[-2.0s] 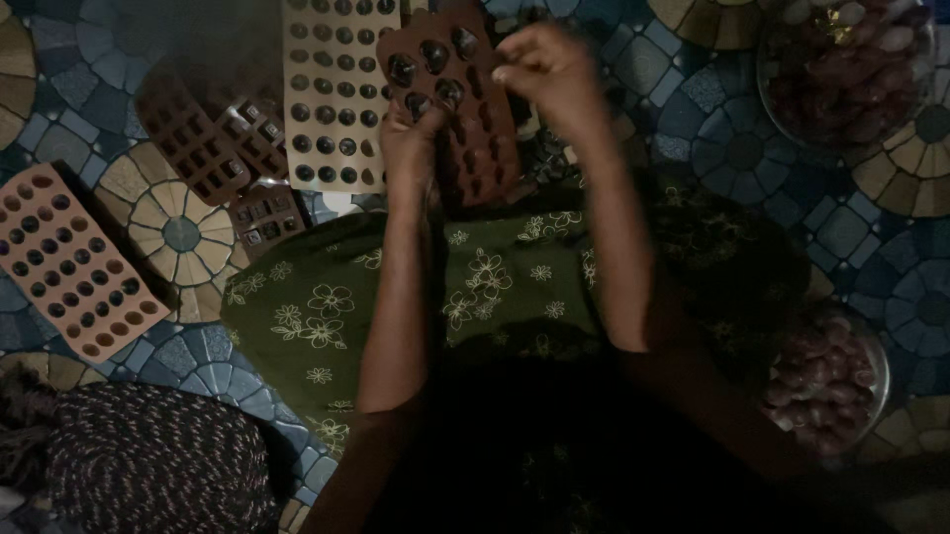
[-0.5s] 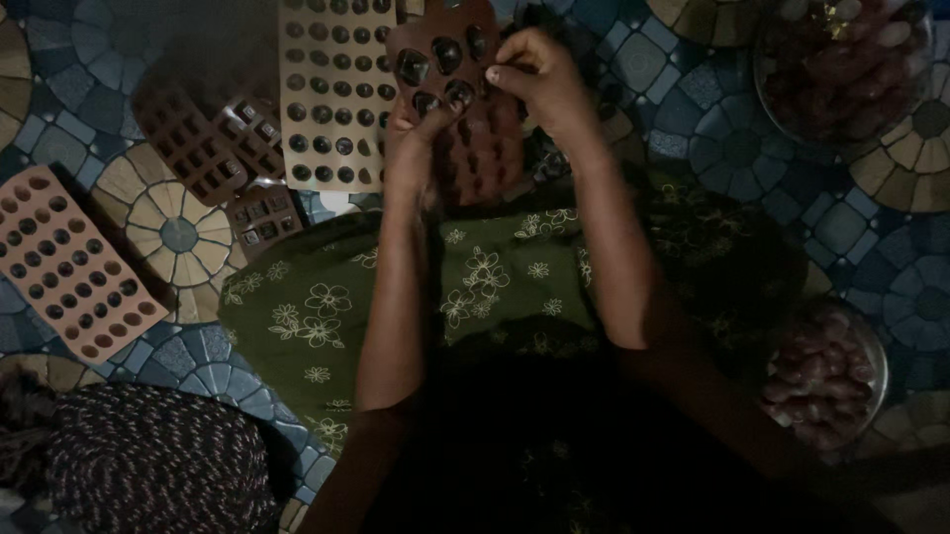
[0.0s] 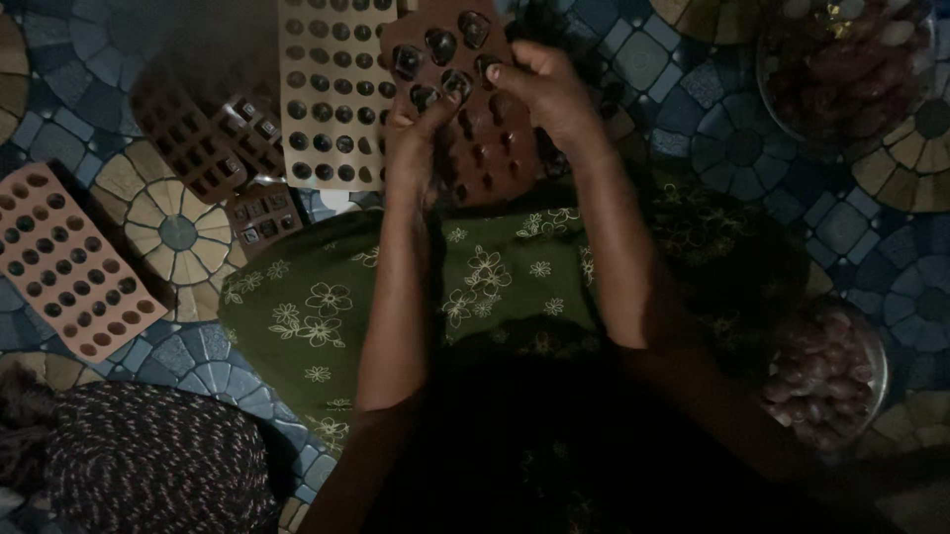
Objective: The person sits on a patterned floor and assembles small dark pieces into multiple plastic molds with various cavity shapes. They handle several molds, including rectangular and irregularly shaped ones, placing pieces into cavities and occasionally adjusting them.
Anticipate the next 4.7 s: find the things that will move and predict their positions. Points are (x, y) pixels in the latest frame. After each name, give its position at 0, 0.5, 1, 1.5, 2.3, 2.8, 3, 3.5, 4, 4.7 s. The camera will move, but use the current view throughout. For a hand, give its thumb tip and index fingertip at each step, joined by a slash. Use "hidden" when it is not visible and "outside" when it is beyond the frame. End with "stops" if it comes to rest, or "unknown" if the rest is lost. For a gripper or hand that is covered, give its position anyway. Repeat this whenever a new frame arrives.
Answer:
reddish-brown silicone mold with irregular cavities: (462, 98) (453, 88) (451, 76) (441, 72) (473, 89) (478, 90) (465, 82) (445, 78) (445, 82) (453, 85)
small dark glossy piece: hidden hidden hidden hidden (460, 95) (462, 98) (437, 93) (412, 82) (419, 88) (428, 93)
left hand: (451, 102)/(435, 68) (443, 91)/(438, 74) (449, 106)/(430, 63) (439, 107)/(420, 64) (474, 123)/(456, 75) (470, 127)/(461, 75) (447, 108)/(436, 82) (421, 96)/(412, 67) (429, 101)/(418, 72) (436, 102)/(425, 79)
right hand: (496, 73)/(485, 59) (534, 57)/(532, 50) (510, 140)/(518, 142) (541, 116)/(548, 124) (470, 91)/(469, 87) (467, 92)/(485, 94) (510, 51)/(516, 56) (502, 122)/(509, 131) (539, 78)/(550, 83) (467, 87)/(468, 78)

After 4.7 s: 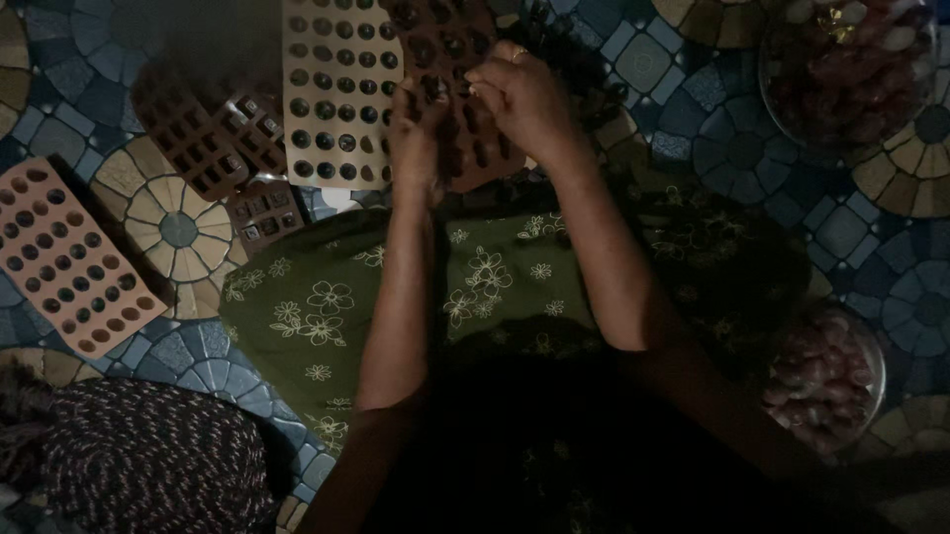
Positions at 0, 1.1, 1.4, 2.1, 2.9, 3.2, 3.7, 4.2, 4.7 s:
reddish-brown silicone mold with irregular cavities: (457, 82) (475, 85) (469, 90) (455, 89) (433, 82) (435, 79) (447, 86) (462, 84) (463, 58)
small dark glossy piece: (432, 89) (441, 90) (436, 98) (419, 97) (408, 99) (410, 98) (420, 101) (429, 93) hidden
small dark glossy piece: (465, 83) (473, 76) (469, 84) (453, 83) (438, 82) (441, 79) (452, 86) (464, 82) hidden
left hand: (441, 99)/(429, 75) (468, 95)/(423, 58) (465, 98)/(444, 67) (448, 96)/(409, 70) (442, 97)/(421, 67) (447, 95)/(428, 65) (453, 103)/(444, 76) (464, 101)/(441, 54) (460, 101)/(436, 63)
right hand: (472, 84)/(473, 75) (482, 89)/(512, 5) (482, 94)/(517, 16) (491, 84)/(505, 19) (545, 54)/(544, 58) (492, 59)/(487, 41) (488, 64)/(491, 65) (495, 67)/(487, 44) (537, 41)/(533, 34)

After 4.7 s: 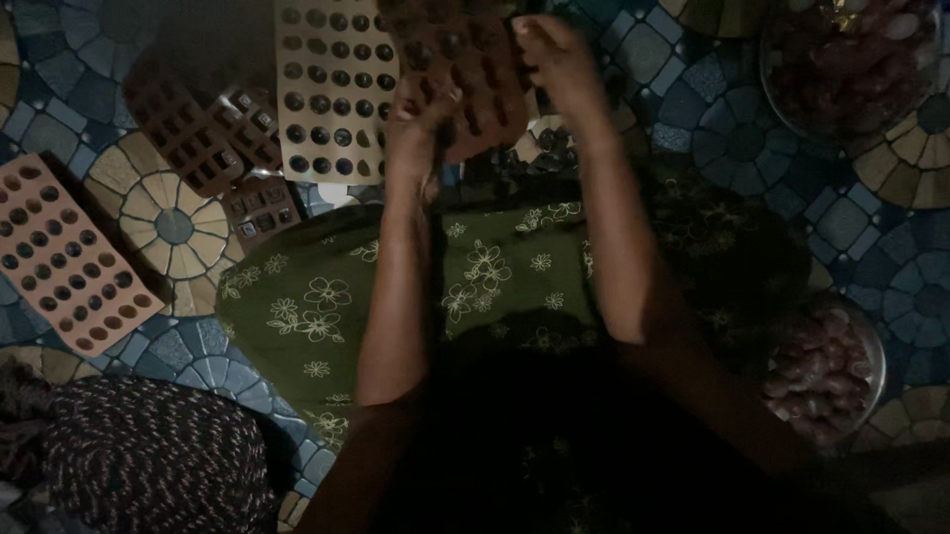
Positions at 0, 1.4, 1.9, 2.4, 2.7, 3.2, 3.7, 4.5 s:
left hand: (454, 102)/(430, 64) (464, 119)/(439, 55) (464, 116)/(444, 56) (467, 123)/(439, 55) (468, 122)/(448, 62) (467, 119)/(437, 64) (469, 128)/(447, 60) (433, 106)/(399, 58)
right hand: (531, 42)/(526, 35) (450, 90)/(459, 70) (452, 89)/(461, 72) (454, 89)/(453, 57) (458, 96)/(457, 67) (459, 92)/(454, 64) (461, 95)/(465, 67) (540, 57)/(536, 40)

